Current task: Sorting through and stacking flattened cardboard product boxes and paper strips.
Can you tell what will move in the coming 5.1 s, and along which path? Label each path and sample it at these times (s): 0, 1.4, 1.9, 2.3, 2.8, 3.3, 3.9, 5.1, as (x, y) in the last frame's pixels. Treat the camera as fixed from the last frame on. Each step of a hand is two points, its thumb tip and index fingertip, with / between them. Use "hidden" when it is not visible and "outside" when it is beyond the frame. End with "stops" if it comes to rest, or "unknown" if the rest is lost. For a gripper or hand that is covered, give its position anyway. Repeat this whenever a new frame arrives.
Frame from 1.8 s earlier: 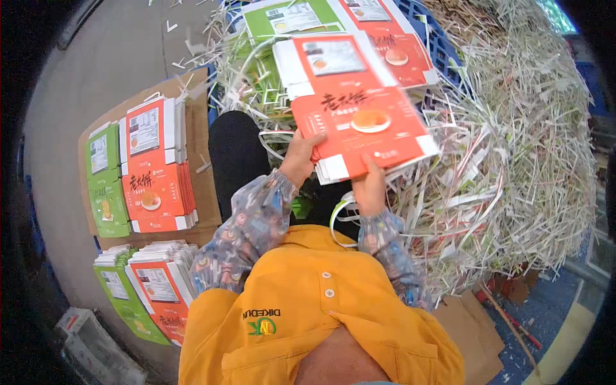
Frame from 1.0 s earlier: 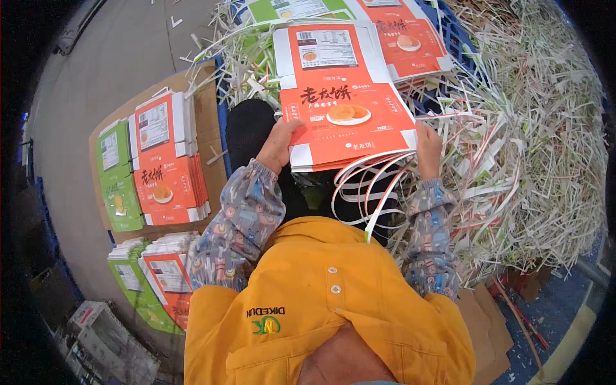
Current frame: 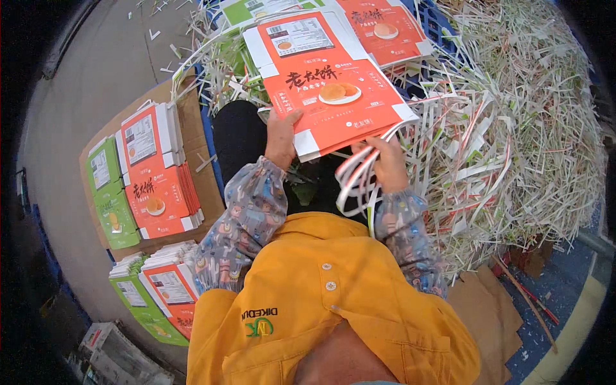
bundle of orange flattened boxes: (325, 82) (245, 130) (235, 132) (235, 134) (226, 136) (241, 154) (239, 153) (244, 152)
bunch of red-and-white paper strips: (358, 175) (453, 66) hidden hidden hidden hidden hidden hidden
left hand: (297, 108)/(292, 99) (186, 147)/(187, 126) (175, 161)/(176, 147) (176, 148)/(177, 150) (165, 136)/(161, 151) (175, 151)/(171, 162) (175, 154)/(176, 168) (178, 155)/(183, 169)
right hand: (374, 139)/(376, 124) (500, 85)/(500, 80) (394, 104)/(386, 100) (290, 140)/(283, 142) (360, 130)/(357, 146) (401, 69)/(387, 66) (290, 195)/(291, 201) (294, 166)/(291, 172)

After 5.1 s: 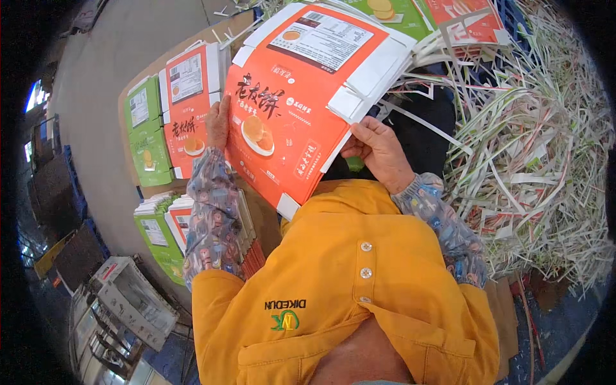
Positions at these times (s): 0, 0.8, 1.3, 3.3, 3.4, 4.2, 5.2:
bundle of orange flattened boxes: (300, 101) (290, 106) (288, 105) (272, 105) (272, 103) (289, 96) (200, 110)
bunch of long white-and-green paper strips: hidden hidden hidden (429, 2) (424, 7) outside outside
left hand: (225, 97)/(228, 112) (215, 104)/(208, 113) (216, 103)/(217, 115) (192, 109)/(187, 116) (194, 105)/(189, 111) (217, 148)/(221, 141) (184, 191)/(180, 187)
right hand: (356, 124)/(351, 131) (415, 96)/(403, 94) (408, 69)/(401, 75) (516, 26)/(515, 18) (488, 33)/(492, 27) (340, 28)/(339, 36) (216, 44)/(209, 33)

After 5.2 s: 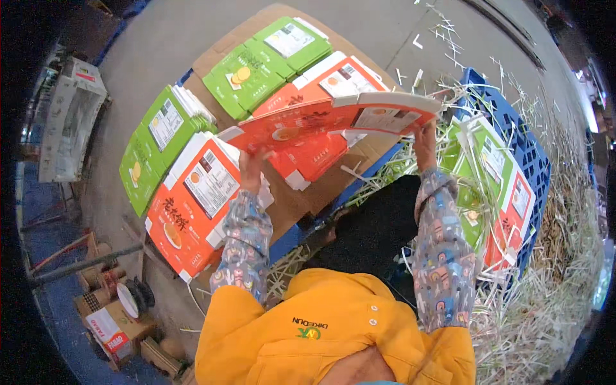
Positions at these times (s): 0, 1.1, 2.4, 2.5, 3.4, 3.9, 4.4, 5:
bundle of green-and-orange box sheets: (491, 188) (491, 188) (491, 188) (491, 188) (491, 188) (491, 188) (491, 188) (486, 204)
bunch of long white-and-green paper strips: (467, 178) (467, 178) (408, 237) (434, 268) (474, 334) hidden hidden hidden
left hand: (257, 146)/(255, 137) (284, 148)/(279, 143) (385, 143)/(382, 122) (424, 157)/(425, 140) (427, 239)/(440, 234) (417, 225)/(419, 221) (428, 213)/(425, 207) (427, 216)/(426, 214)
right hand: (415, 122)/(420, 111) (454, 200)/(456, 199) (433, 274)/(432, 268) (451, 307)/(452, 302) (481, 357)/(482, 353) (460, 239)/(468, 233) (456, 310)/(465, 306) (452, 233)/(449, 231)

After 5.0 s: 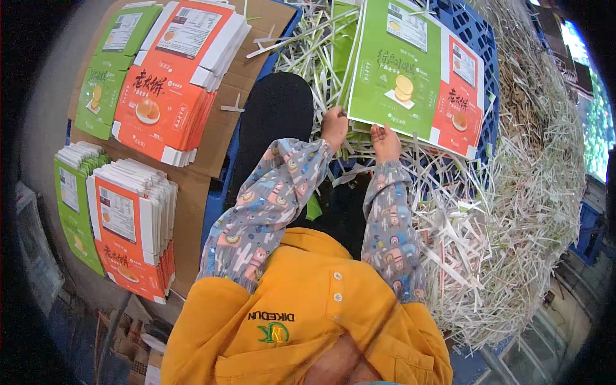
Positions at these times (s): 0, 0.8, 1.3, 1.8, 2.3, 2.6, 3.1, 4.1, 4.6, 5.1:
bundle of green-and-orange box sheets: (419, 77) (417, 71) (435, 76) (434, 78) (428, 82) (421, 84) (423, 80) (422, 78) (423, 79) (429, 78)
left hand: (345, 117)/(344, 115) (348, 100)/(351, 99) (348, 121)/(352, 120) (352, 130)/(350, 125) (353, 129)/(354, 126) (359, 128)/(364, 127) (364, 123)/(367, 123) (358, 124)/(360, 119) (365, 116)/(367, 115) (359, 110)/(361, 110)
right hand: (387, 123)/(383, 122) (392, 115)/(388, 113) (435, 121)/(435, 115) (434, 127)/(434, 121) (412, 135)/(411, 131) (402, 138)/(401, 135) (404, 136)/(398, 135) (401, 132)/(395, 131) (410, 127)/(404, 125) (426, 127)/(420, 121)

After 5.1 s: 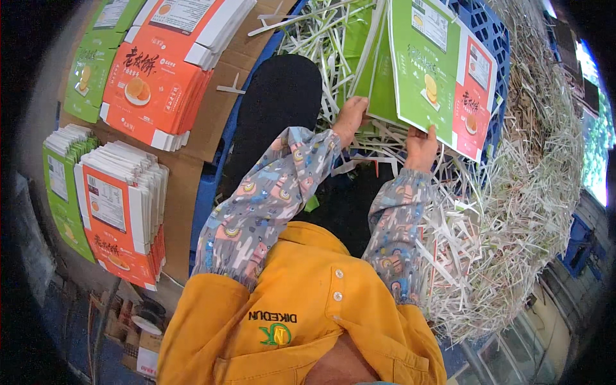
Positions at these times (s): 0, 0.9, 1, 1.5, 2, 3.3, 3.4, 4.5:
bundle of green-and-orange box sheets: (443, 75) (445, 102) (418, 107) (419, 112) (418, 108) (442, 123) (446, 121) (431, 132)
green cardboard edge strips: hidden hidden hidden hidden hidden (374, 182) (405, 230) (409, 208)
left hand: (368, 100)/(370, 100) (355, 63)/(360, 67) (348, 48)/(344, 46) (349, 16)/(343, 13) (362, 95)/(356, 89) (382, 113)/(381, 108) (382, 100)/(382, 97) (369, 185)/(368, 183)
right hand: (435, 126)/(429, 119) (434, 180)/(430, 171) (416, 177)/(411, 169) (406, 182)/(400, 171) (406, 167)/(403, 158) (422, 188)/(412, 198) (419, 210)/(413, 221) (407, 167)/(404, 158)

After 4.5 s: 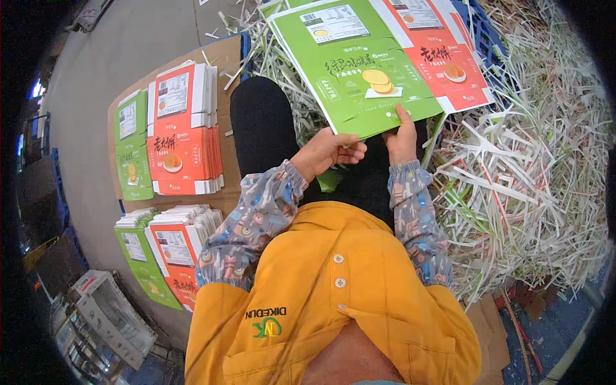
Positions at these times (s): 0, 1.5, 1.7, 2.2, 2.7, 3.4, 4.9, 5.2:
bundle of green-and-orange box sheets: (385, 58) (392, 69) (390, 68) (389, 68) (388, 68) (388, 65) (389, 74) (387, 81)
white-and-green cardboard edge strips: hidden (348, 130) (335, 105) hidden hidden hidden (308, 146) (293, 123)
left hand: (354, 135)/(358, 135) (345, 126)/(339, 123) (387, 160)/(371, 151) (383, 153)/(369, 142) (384, 154)/(368, 138) (379, 143)/(366, 133) (340, 100)/(340, 96) (313, 111)/(315, 109)
right hand: (399, 105)/(396, 100) (430, 113)/(428, 107) (427, 110)/(425, 106) (422, 109)/(418, 106) (422, 109)/(419, 106) (421, 106)/(418, 101) (435, 122)/(430, 118) (441, 130)/(434, 127)

